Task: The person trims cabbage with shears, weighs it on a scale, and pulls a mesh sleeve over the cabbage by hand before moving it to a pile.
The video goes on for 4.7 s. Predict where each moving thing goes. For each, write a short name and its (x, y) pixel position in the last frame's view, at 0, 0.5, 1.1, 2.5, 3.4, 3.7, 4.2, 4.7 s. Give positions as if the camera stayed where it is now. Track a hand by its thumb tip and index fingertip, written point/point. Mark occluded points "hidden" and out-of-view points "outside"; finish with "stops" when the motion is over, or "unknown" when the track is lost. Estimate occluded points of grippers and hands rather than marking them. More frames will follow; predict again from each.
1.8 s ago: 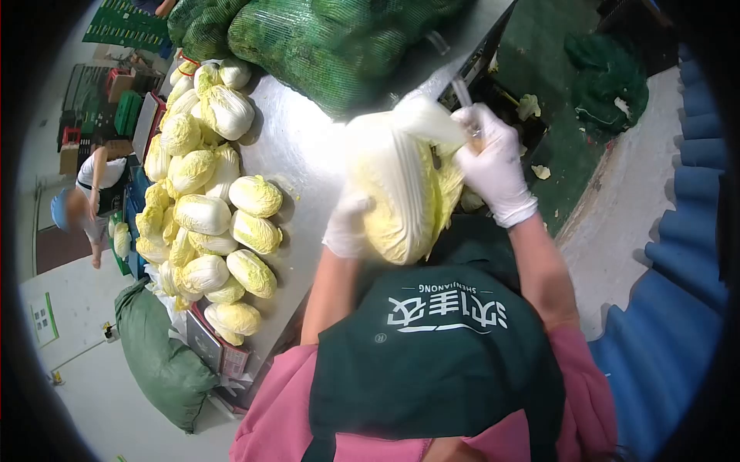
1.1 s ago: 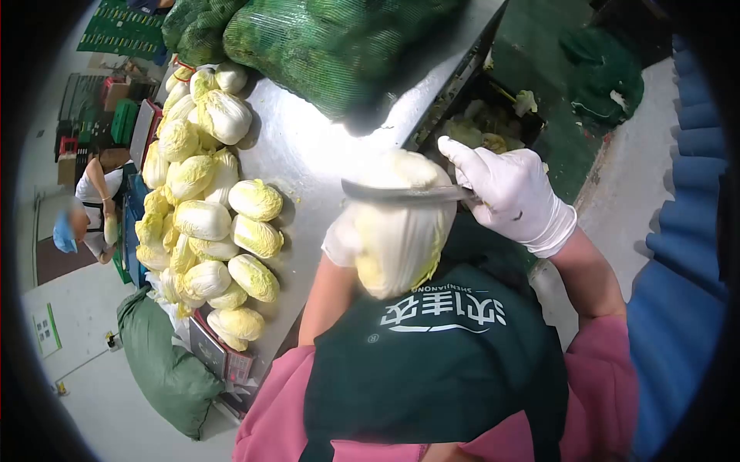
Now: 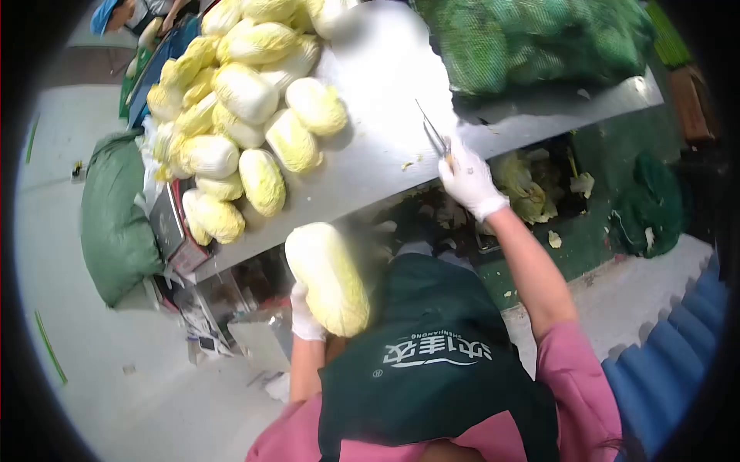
napa cabbage: (328, 278) (298, 318) (243, 328) (251, 320) (198, 297) (179, 270) (155, 218) (144, 234)
curved knife with wooden handle: (437, 136) (420, 96) stops
large green woven sack: (118, 219) (118, 219) (118, 219) (118, 219) (118, 219) (118, 219) (109, 262) (123, 258)
left hand: (304, 287)/(324, 259) (268, 329)/(283, 302) (218, 340)/(229, 320) (225, 328)/(243, 305) (179, 307)/(184, 291) (170, 283)/(160, 257) (123, 288)/(129, 280) (111, 276)/(113, 270)
right hand: (446, 163)/(447, 142) (369, 156)/(359, 137) (432, 296)/(432, 275) (479, 332)/(482, 329) (193, 285)/(194, 265) (157, 274)/(161, 244) (161, 236)/(148, 243) (146, 248)/(136, 244)

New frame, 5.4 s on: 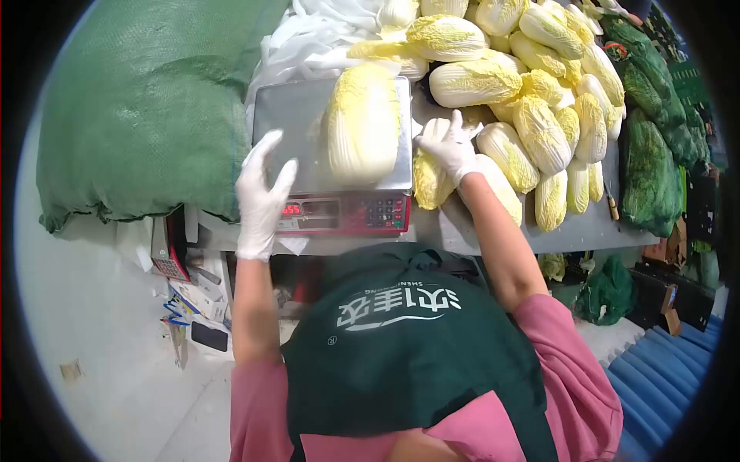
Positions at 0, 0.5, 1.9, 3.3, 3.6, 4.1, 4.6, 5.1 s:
napa cabbage: (363, 124) (363, 124) (363, 124) (363, 124) (363, 124) (363, 124) (396, 147) (384, 141)
red digital scale with steel pan: (332, 156) (340, 156) (380, 191) stops
napa cabbage: (446, 38) (446, 38) (505, 38) (497, 39) stops
napa cabbage: (432, 173) (514, 142) hidden hidden hidden hidden hidden hidden
white foam mesh sleeve: hidden hidden (277, 242) (528, 260) (503, 293) (455, 286) (414, 181) (389, 144)
left hand: (288, 164)/(277, 135) (291, 133)/(253, 128) (280, 249)/(265, 242) (453, 207)/(447, 193) (442, 213)/(437, 209) (468, 244)/(457, 237) (369, 171)/(365, 153) (364, 154)/(363, 142)
right hand: (422, 142)/(452, 107) (523, 123)/(554, 94) (419, 53)/(407, 42) (477, 203)/(466, 190) (506, 177)/(488, 171) (518, 254)/(499, 246) (438, 145)/(424, 120) (407, 138)/(396, 132)

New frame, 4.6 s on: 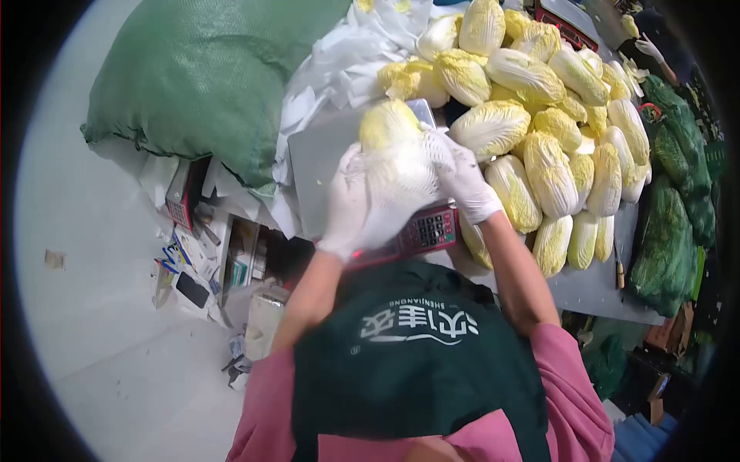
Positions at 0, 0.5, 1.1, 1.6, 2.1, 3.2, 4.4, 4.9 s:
napa cabbage: (395, 150) (392, 147) (429, 2) outside outside outside hidden hidden
napa cabbage: (482, 27) (482, 27) (482, 27) (477, 24) (485, 10) (381, 141) stops
white foam mesh sleeve: (399, 179) (393, 149) outside outside outside outside hidden hidden
white foam mesh sleeve: hidden hidden hidden hidden (399, 16) (390, 260) (439, 308) (381, 209)
left hand: (360, 160)/(364, 147) (367, 151)/(370, 142) (436, 19)/outside outside (396, 38)/(402, 34) (433, 159)/(437, 126) (393, 201)/(416, 198) (322, 190)/(331, 196)
right hand: (429, 151)/(423, 128) (413, 149)/(406, 143) (498, 19)/(508, 21) (471, 18)/(504, 3) (505, 0)/(494, 1) (442, 151)/(436, 145) (454, 227)/(430, 218) (436, 194)/(438, 192)

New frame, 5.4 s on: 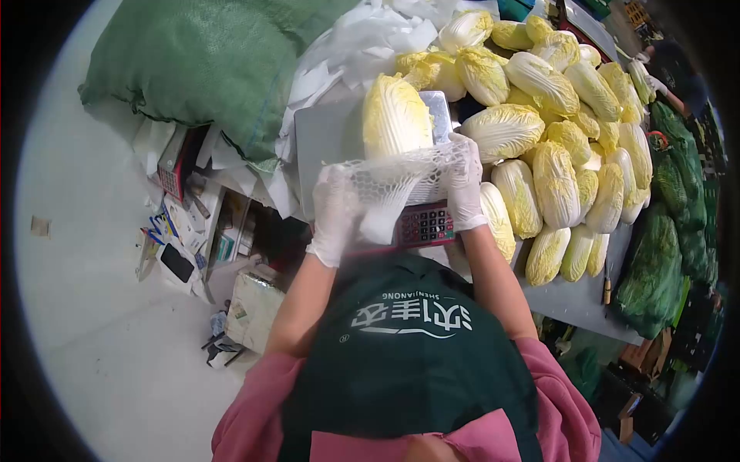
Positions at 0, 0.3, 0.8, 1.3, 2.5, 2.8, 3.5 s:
napa cabbage: (398, 127) (393, 149) (380, 120) (427, 124) (463, 31) stops
napa cabbage: (467, 30) (467, 30) (467, 30) (467, 30) (463, 27) (450, 18) (401, 127)
white foam mesh sleeve: (395, 185) (394, 164) (380, 122) (426, 125) (463, 31) stops
left hand: (340, 171)/(351, 170) (339, 135)/(360, 125) (355, 128)/(358, 117) (392, 84)/(423, 91) (466, 30)/(452, 15) (429, 14)/(439, 23) (398, 173)/(368, 149)
right hand: (452, 150)/(449, 137) (435, 139)/(424, 119) (400, 134)/(399, 130) (444, 28)/(449, 19) (609, 72)/(608, 65) (574, 79)/(570, 72) (399, 35)/(409, 31)

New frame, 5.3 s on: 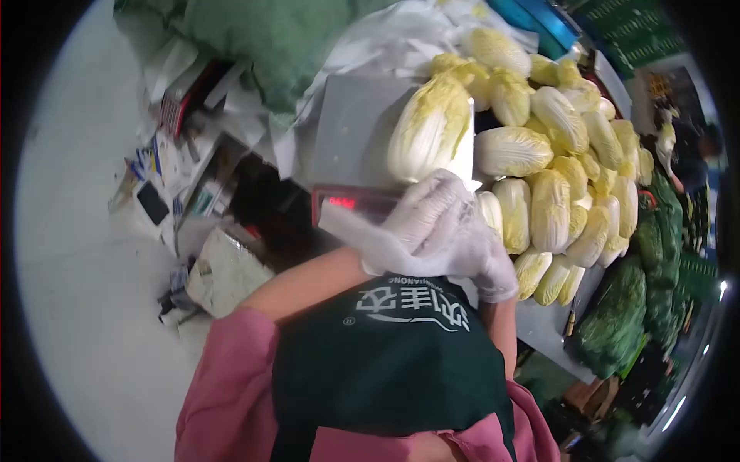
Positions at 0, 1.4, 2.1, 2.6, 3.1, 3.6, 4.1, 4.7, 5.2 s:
napa cabbage: (430, 127) (425, 111) (496, 45) (519, 9) (559, 20) (561, 13) stops
napa cabbage: (560, 118) (560, 118) (560, 118) (560, 118) (560, 118) (552, 109) (453, 98) (432, 122) (432, 122)
white foam mesh sleeve: (399, 243) (422, 115) (492, 50) (517, 10) (559, 20) (561, 13) stops
white foam mesh sleeve: hidden hidden hidden hidden (411, 2) outside (432, 120) (441, 281) (448, 269)
left hand: (455, 191)/(462, 192) (393, 106)/(392, 104) (490, 17)/(477, 17) (533, 85)/(523, 57) (436, 30)/(439, 5) outside (442, 26)/(442, 7) (457, 199)/(465, 197) (428, 222)/(438, 209)
right hand: (454, 248)/(448, 228) (442, 122)/(441, 111) (521, 86)/(511, 75) (550, 37)/(538, 32) (562, 9)/(577, 12) (550, 114)/(548, 75) (441, 150)/(414, 135) (490, 174)/(492, 173) (481, 232)/(467, 215)

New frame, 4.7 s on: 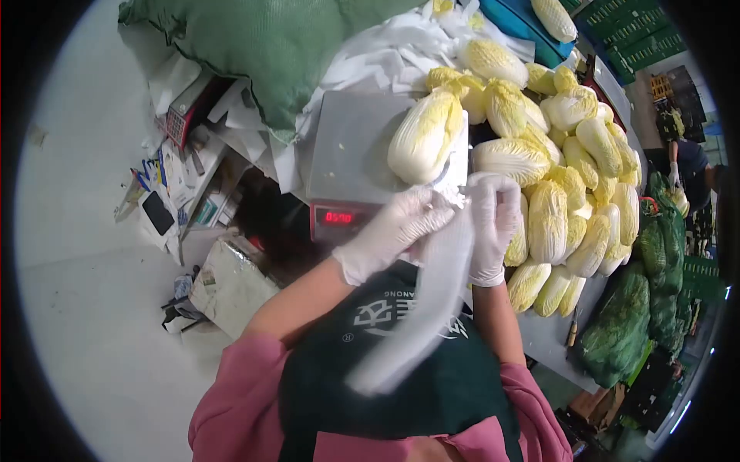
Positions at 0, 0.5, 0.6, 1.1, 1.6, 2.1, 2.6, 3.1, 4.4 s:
napa cabbage: (425, 136) (425, 136) (425, 136) (427, 130) (448, 110) (603, 60) (581, 71) (581, 71) hidden
napa cabbage: (570, 107) (570, 107) (570, 107) (570, 107) (570, 107) (570, 107) (568, 111) (565, 83) (426, 141)
white foam mesh sleeve: (430, 295) (440, 282) (417, 223) (426, 132) (444, 113) (603, 60) (581, 71) (581, 71) hidden
left hand: (445, 214)/(454, 211) (417, 237)/(429, 224) (390, 202)/(390, 187) (393, 103)/(408, 108) (420, 49)/(441, 57) (494, 39)/(486, 33) (471, 52)/(468, 53) (496, 103)/(489, 81) (503, 57)/(508, 45)
right hand: (476, 189)/(478, 188) (470, 246)/(457, 230) (459, 216)/(452, 210) (453, 131)/(442, 122) (474, 83)/(471, 77) (610, 63)/(613, 62) (571, 85)/(586, 78) (552, 78)/(564, 57) (545, 41)/(539, 32)

